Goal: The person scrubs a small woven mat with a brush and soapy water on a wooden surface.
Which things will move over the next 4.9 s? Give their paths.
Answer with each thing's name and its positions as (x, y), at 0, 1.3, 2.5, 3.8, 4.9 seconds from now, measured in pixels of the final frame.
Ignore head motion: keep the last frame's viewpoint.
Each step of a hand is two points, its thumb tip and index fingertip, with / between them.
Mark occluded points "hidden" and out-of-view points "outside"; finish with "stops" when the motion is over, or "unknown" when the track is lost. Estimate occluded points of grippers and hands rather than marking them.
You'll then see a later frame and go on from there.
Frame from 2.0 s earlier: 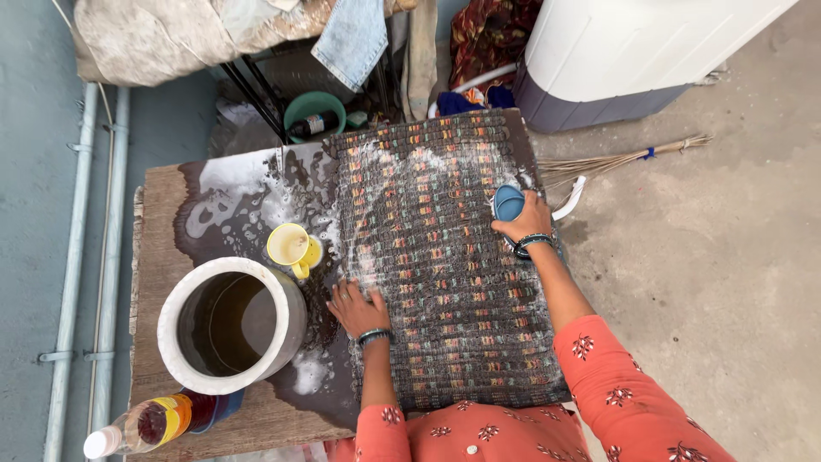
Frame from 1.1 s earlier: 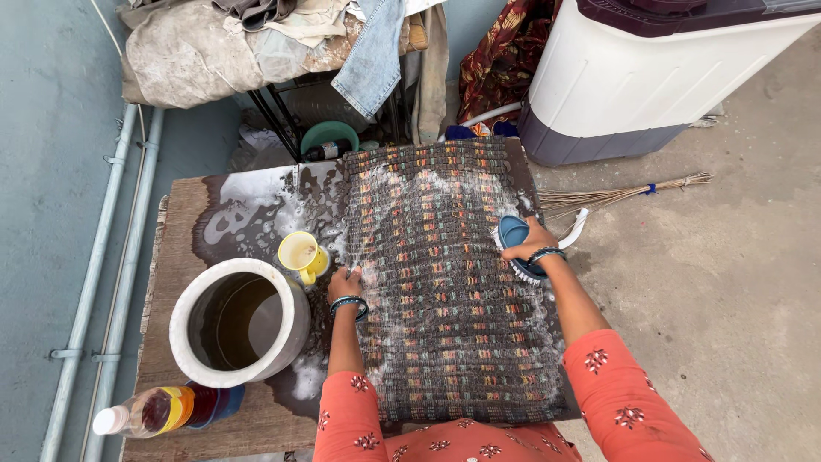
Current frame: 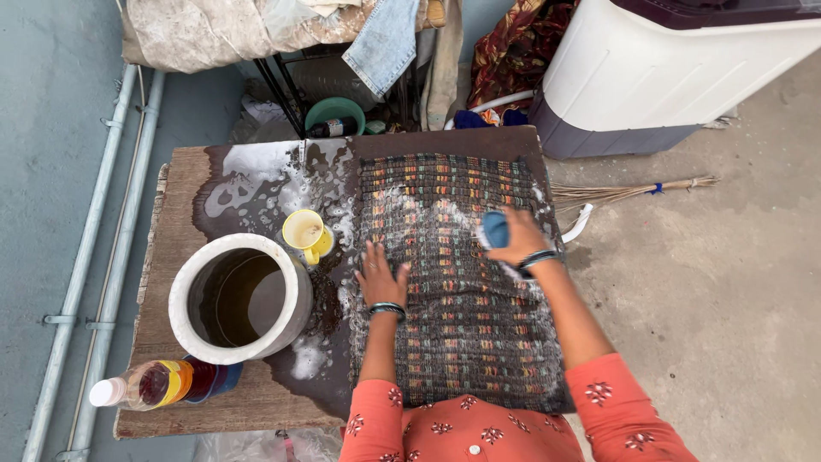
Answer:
blue scrub brush: (496, 232) (422, 236) (420, 218) (475, 191) (448, 168)
yellow plastic mug: (307, 232) (358, 219) (318, 213) stops
left hand: (398, 268)/(375, 246) (366, 231)/(360, 242) (408, 245)/(385, 218) (392, 238)/(374, 213) (398, 235)/(374, 211)
right hand: (487, 259)/(506, 209) (417, 253)/(423, 212) (407, 228)/(421, 198) (461, 203)/(483, 177) (433, 176)/(471, 161)

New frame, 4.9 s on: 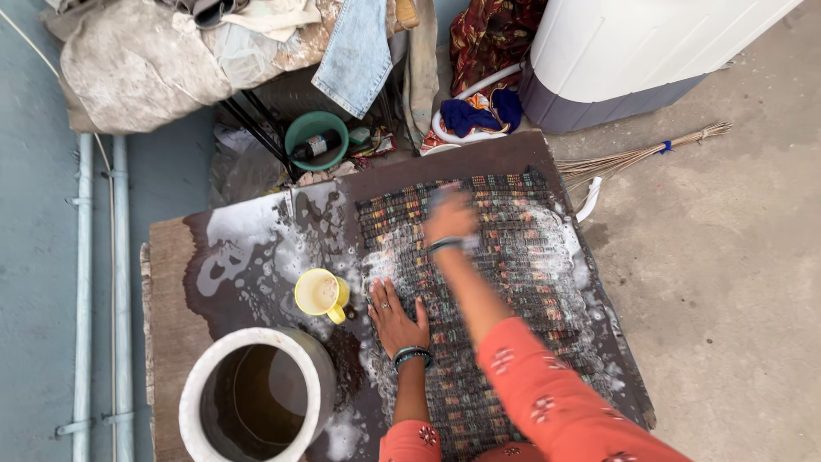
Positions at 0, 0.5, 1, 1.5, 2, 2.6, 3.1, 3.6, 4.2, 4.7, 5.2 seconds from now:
blue scrub brush: (449, 205) (537, 184) (384, 238) (448, 246) (449, 242) (449, 241) (448, 240) (447, 244) (444, 240) (438, 237) (435, 233)
yellow plastic mug: (321, 293) (321, 293) (321, 293) (322, 292) (386, 251) (366, 251) (368, 267) (328, 278) (284, 286) (257, 394) (280, 410)
left hand: (414, 297)/(383, 277) (415, 297)/(387, 276) (394, 297)/(379, 304) (339, 301)/(330, 309) (413, 265)/(399, 268) (379, 272)/(379, 276) (371, 290)/(360, 286) (355, 291)/(343, 295) (307, 298)/(293, 305) (255, 400)/(239, 413) (298, 387)/(275, 389)
right hand: (434, 217)/(472, 194) (511, 190)/(534, 166) (382, 257)/(391, 209) (436, 258)/(457, 218) (437, 258)/(458, 215) (437, 254)/(457, 214) (436, 253)/(456, 213) (435, 255)/(456, 216) (432, 252)/(453, 214) (425, 249)/(445, 211) (422, 245)/(441, 208)

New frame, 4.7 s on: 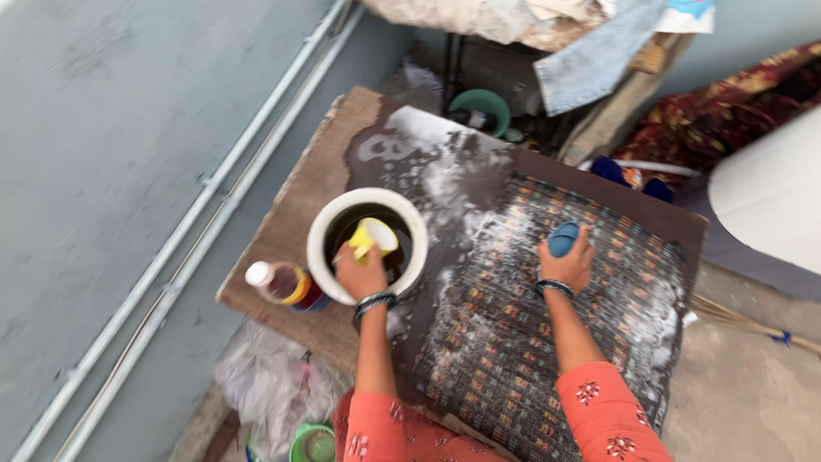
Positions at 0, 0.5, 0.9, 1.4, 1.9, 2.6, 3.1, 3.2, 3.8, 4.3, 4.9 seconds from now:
blue scrub brush: (563, 241) (563, 237) (533, 246) (535, 254) (540, 259) (551, 253) (541, 249) (531, 246) (575, 262) (516, 228) (614, 258)
yellow plastic mug: (372, 239) (365, 267) (397, 249) (403, 217) (521, 240) (477, 214) (480, 198) stops
left hand: (366, 242)/(348, 243) (385, 263)/(370, 251) (395, 243)/(382, 252) (387, 224)/(382, 219) (510, 246)/(496, 239) (496, 253)/(479, 238) (518, 269)/(516, 238) (521, 281)/(521, 242) (503, 255)/(514, 228) (501, 252)/(496, 237) (506, 269)/(519, 240)
right hand: (545, 242)/(587, 225) (545, 239)/(586, 221) (522, 254)/(555, 223) (521, 266)/(557, 233) (519, 277)/(544, 242) (535, 266)/(557, 230) (524, 259)/(546, 235) (513, 257)/(534, 231) (558, 271)/(585, 249) (519, 230)/(540, 226) (584, 257)/(627, 267)

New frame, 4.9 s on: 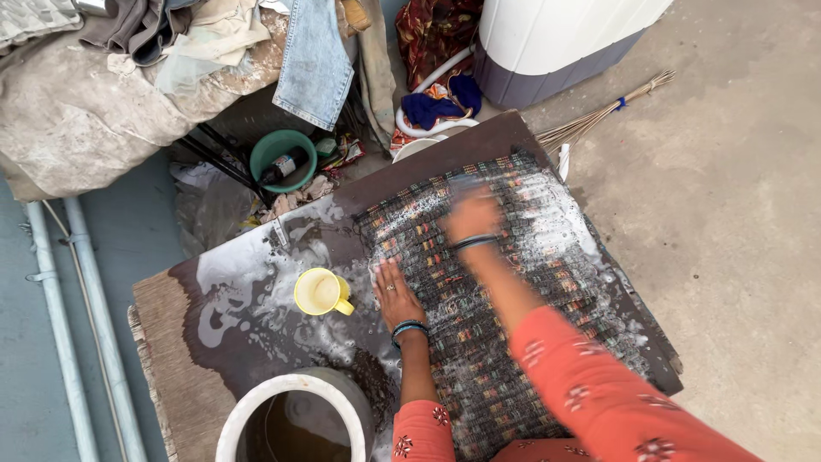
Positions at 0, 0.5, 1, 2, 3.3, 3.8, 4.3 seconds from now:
blue scrub brush: (464, 198) (517, 168) (379, 206) (515, 162) (428, 184) (358, 229) (522, 174)
left hand: (403, 288)/(388, 259) (393, 276)/(376, 259) (400, 278)/(381, 263) (393, 274)/(374, 259) (396, 274)/(379, 258) (399, 287)/(392, 279) (385, 290)/(386, 284)
right hand: (445, 219)/(479, 195) (493, 184)/(512, 155) (374, 229)/(375, 194) (496, 172)/(514, 142) (421, 204)/(426, 170) (366, 242)/(377, 201) (494, 186)/(516, 161)

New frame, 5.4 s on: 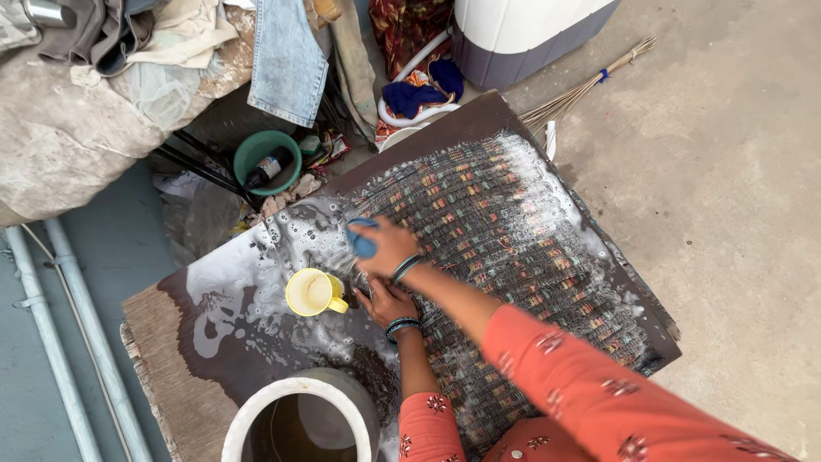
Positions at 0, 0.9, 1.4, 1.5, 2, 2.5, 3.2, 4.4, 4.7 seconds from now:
blue scrub brush: (363, 240) (471, 199) (393, 260) (433, 244) (440, 272) (437, 278) (420, 312) (342, 203) (392, 296)
left hand: (389, 284)/(367, 266) (375, 287)/(364, 269) (373, 281)/(362, 271) (374, 284)/(363, 273) (427, 303)/(378, 284) (433, 308)/(368, 306) (421, 305)/(355, 310) stops
right hand: (368, 261)/(361, 224) (461, 223)/(468, 191) (393, 283)/(389, 243) (427, 266)/(429, 228) (443, 295)/(445, 261) (447, 304)/(421, 270) (447, 324)/(404, 319) (361, 231)/(337, 210) (406, 295)/(380, 285)

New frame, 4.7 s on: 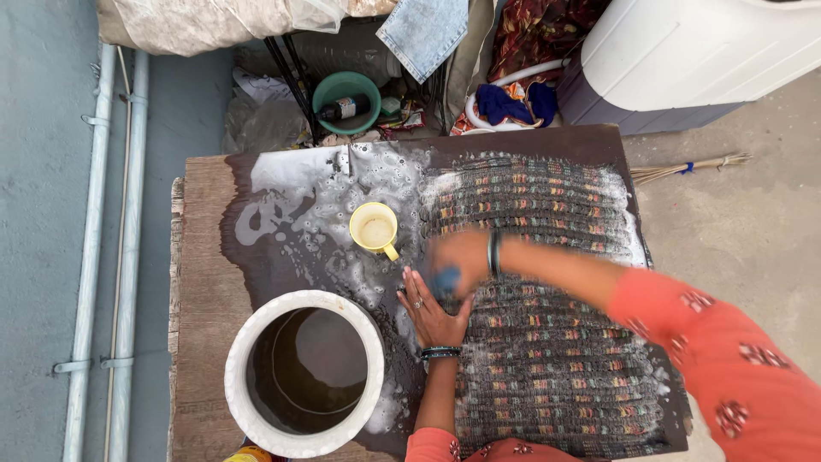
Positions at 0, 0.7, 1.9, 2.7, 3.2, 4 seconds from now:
blue scrub brush: (445, 278) (484, 163) (598, 171) (565, 259) (595, 265) (597, 199)
left hand: (470, 294)/(412, 272) (472, 297)/(418, 267) (472, 299)/(432, 265) (463, 298)/(440, 270) (604, 292)/(594, 238) (590, 232)/(612, 197)
right hand: (460, 284)/(437, 263) (479, 198)/(471, 165) (572, 191)/(592, 167) (545, 264)/(577, 239) (612, 313)/(621, 289) (604, 317)/(605, 297)

